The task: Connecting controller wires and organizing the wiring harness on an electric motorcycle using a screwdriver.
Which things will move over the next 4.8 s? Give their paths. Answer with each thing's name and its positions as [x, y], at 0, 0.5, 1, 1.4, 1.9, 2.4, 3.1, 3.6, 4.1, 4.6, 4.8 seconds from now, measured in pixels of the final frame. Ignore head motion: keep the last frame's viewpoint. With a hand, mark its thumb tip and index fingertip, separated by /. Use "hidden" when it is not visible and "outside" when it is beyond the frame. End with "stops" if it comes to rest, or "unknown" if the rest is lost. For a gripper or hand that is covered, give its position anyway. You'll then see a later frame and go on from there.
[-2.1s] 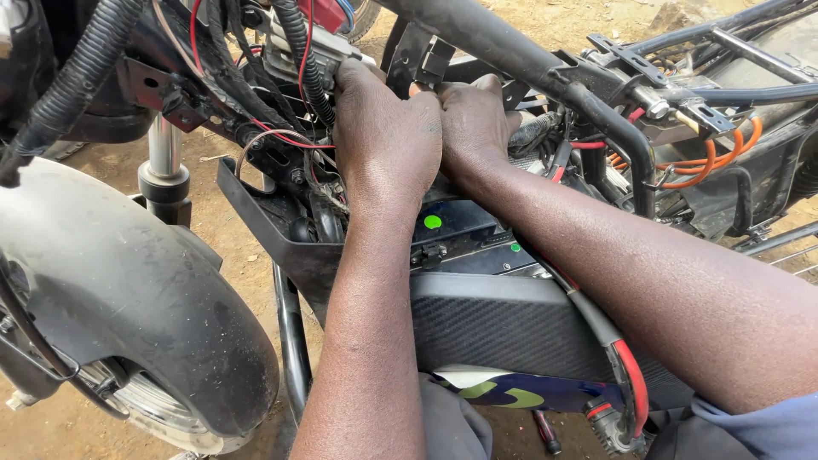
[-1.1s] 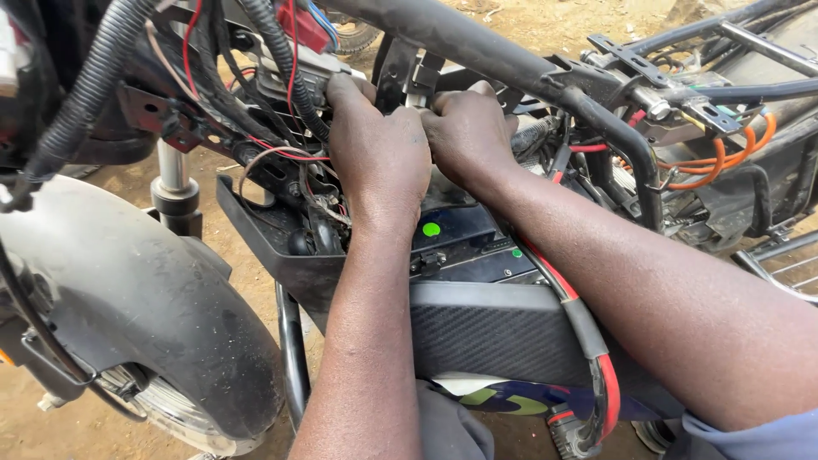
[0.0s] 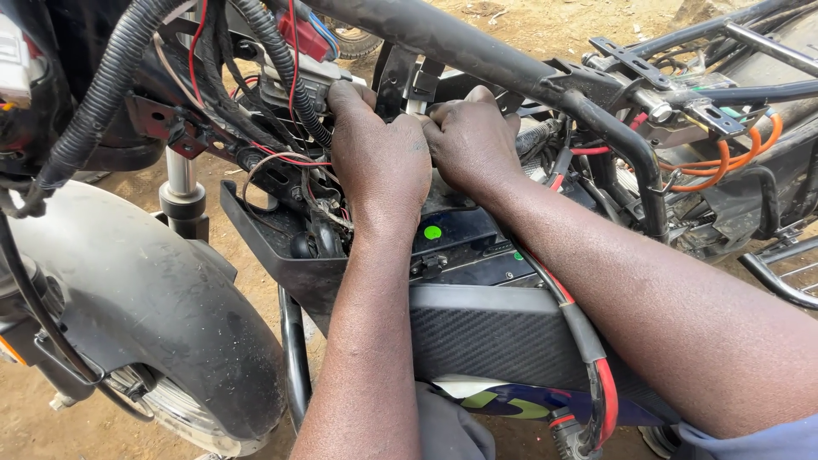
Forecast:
carbon-pattern side fairing panel: [498, 337] [498, 337] [498, 337] [498, 337] [513, 320] [527, 330] [535, 323] stops
left hand: [404, 130]/[369, 104] [401, 126]/[375, 97] [400, 122]/[374, 105] [398, 128]/[369, 108] [400, 143]/[399, 119] unknown
right hand: [422, 120]/[431, 144] [424, 98]/[436, 117] [430, 88]/[451, 127] [451, 178]/[444, 140] [724, 273]/[723, 309] [741, 298]/[751, 354] [749, 285]/[754, 337] [743, 288]/[748, 336] [742, 287]/[745, 336] [745, 291]/[745, 338] [735, 291]/[751, 338]

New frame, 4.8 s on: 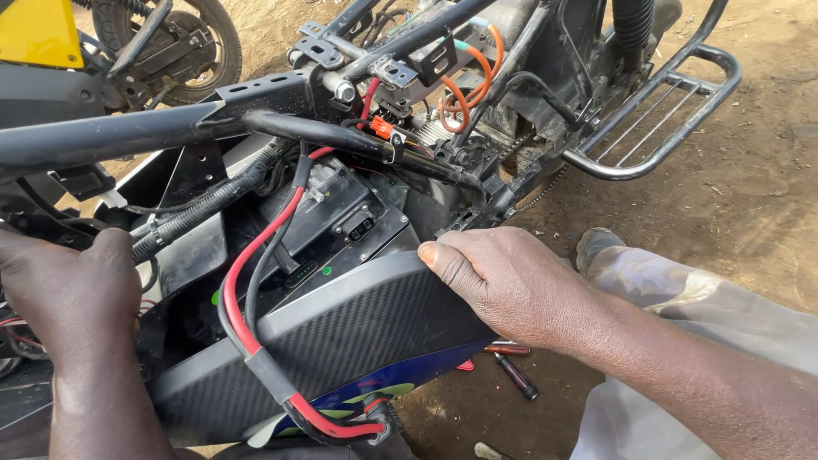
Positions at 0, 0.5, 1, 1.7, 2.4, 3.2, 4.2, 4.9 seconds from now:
carbon-pattern side fairing panel: [339, 335] [352, 331] [357, 326] [358, 326] [350, 331] [342, 328] [329, 329] [326, 334]
left hand: [100, 244]/[47, 228] [108, 238]/outside [107, 237]/[29, 231] [107, 238]/[15, 227] [112, 234]/[40, 222] [119, 241]/[100, 268] unknown

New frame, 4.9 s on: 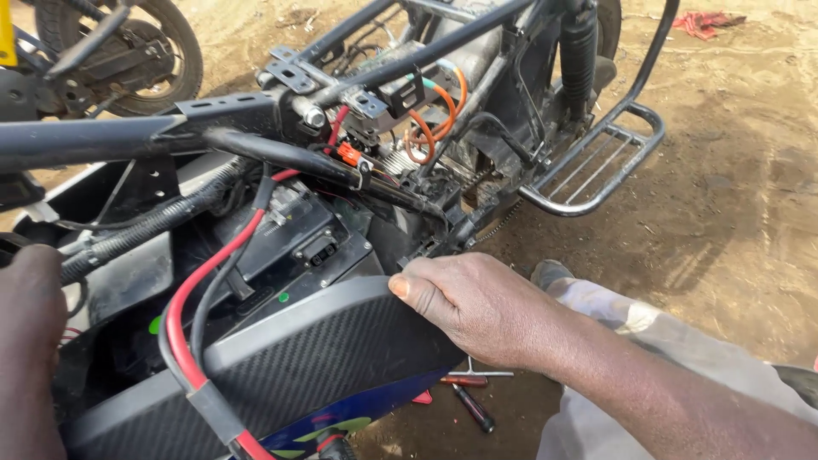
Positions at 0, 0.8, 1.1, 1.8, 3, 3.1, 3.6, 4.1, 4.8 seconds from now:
carbon-pattern side fairing panel: [281, 371] [293, 367] [293, 370] [300, 362] [308, 358] [307, 359] [307, 357] [295, 343] [314, 347]
left hand: [47, 264]/[51, 283] [25, 255]/outside [18, 257]/outside [28, 253]/outside [25, 256]/outside [25, 257]/outside [23, 255]/outside [32, 251]/outside [22, 251]/outside
right hand: [396, 282]/[434, 312] [399, 280]/[421, 306] [399, 280]/[430, 308] [401, 281]/[443, 303] [409, 286]/[453, 306] [412, 285]/[451, 308] [409, 287]/[445, 310] [464, 289]/[451, 344] [375, 244]/[384, 275]

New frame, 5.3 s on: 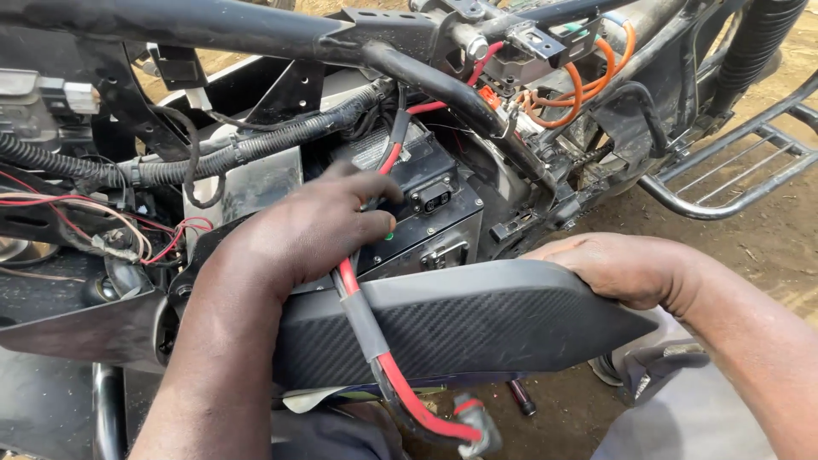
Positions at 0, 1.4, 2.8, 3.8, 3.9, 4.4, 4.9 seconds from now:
carbon-pattern side fairing panel: [441, 326] [444, 310] [436, 307] [440, 320] [442, 327] [436, 330] [429, 450]
plastic-wrapped green module with wires: hidden hidden hidden hidden hidden [511, 237] [460, 378]
left hand: [386, 225]/[398, 205] [396, 219]/[400, 229] [392, 221]/[399, 225] [400, 230]/[405, 225] [400, 233]/[406, 215] [369, 288]/[405, 266] [309, 342]/[289, 366]
right hand: [533, 278]/[505, 283] [454, 162]/[463, 163] [473, 213]/[458, 192] [494, 210]/[478, 193] [495, 212]/[484, 193] [545, 239]/[500, 227] [500, 405]/[480, 325]

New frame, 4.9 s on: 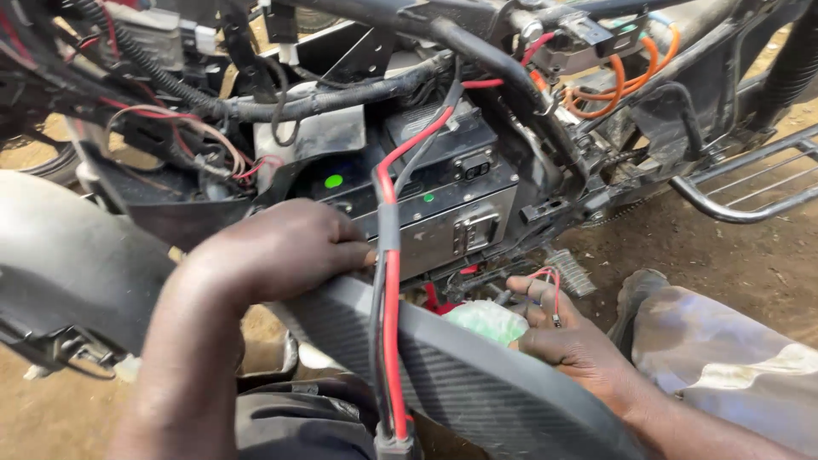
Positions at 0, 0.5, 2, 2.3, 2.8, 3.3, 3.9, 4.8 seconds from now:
carbon-pattern side fairing panel: [454, 377] [444, 386] [460, 382] [460, 383] [459, 385] [465, 381] [446, 363] [414, 350]
plastic-wrapped green module with wires: [486, 325] [453, 287] [491, 219] [488, 223] [487, 234] [474, 244] [365, 185] [355, 117]
left hand: [371, 256]/[349, 278] [365, 261]/[367, 275] [368, 259]/[396, 254] [365, 258]/[393, 254] [364, 256]/[390, 248] [367, 257]/[387, 263] [361, 237]/[364, 261] [345, 237]/[348, 238]
right hand: [521, 349]/[509, 283] [487, 287]/[472, 257] [511, 256]/[502, 227] [506, 258]/[504, 212] [505, 264]/[501, 212] [498, 266]/[485, 229] [387, 157]/[401, 168] [335, 177]/[347, 180]

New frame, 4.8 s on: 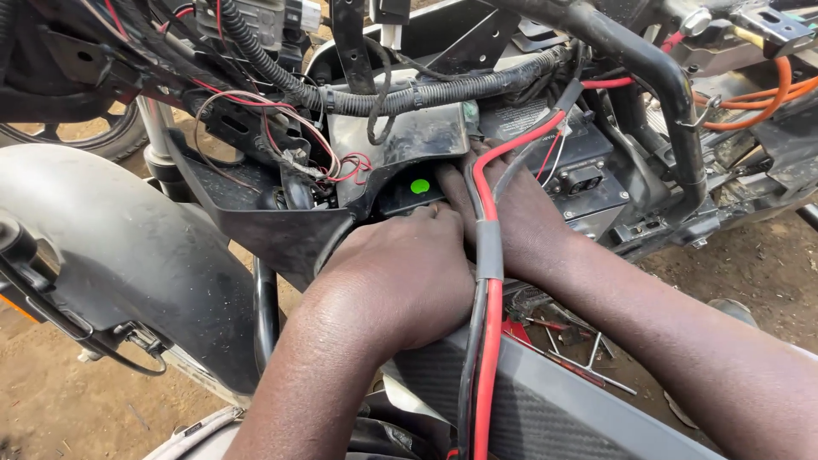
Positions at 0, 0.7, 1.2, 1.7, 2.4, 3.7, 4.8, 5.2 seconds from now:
plastic-wrapped green module with wires: [470, 118] [474, 118] [477, 126] [473, 132] [472, 140] hidden hidden hidden
left hand: [473, 267]/[456, 261] [489, 288]/[469, 294] [494, 289]/[465, 298] [481, 287]/[474, 296] [476, 271]/[473, 272] [468, 268]/[447, 231] [423, 248]/[424, 226] [450, 260]/[409, 224]
right hand: [440, 187]/[448, 190] [508, 219]/[524, 174] [549, 243]/[551, 214] [565, 257]/[590, 252] [563, 236]/[574, 230] [516, 268]/[479, 210] [433, 228]/[420, 183] [396, 208]/[396, 199]

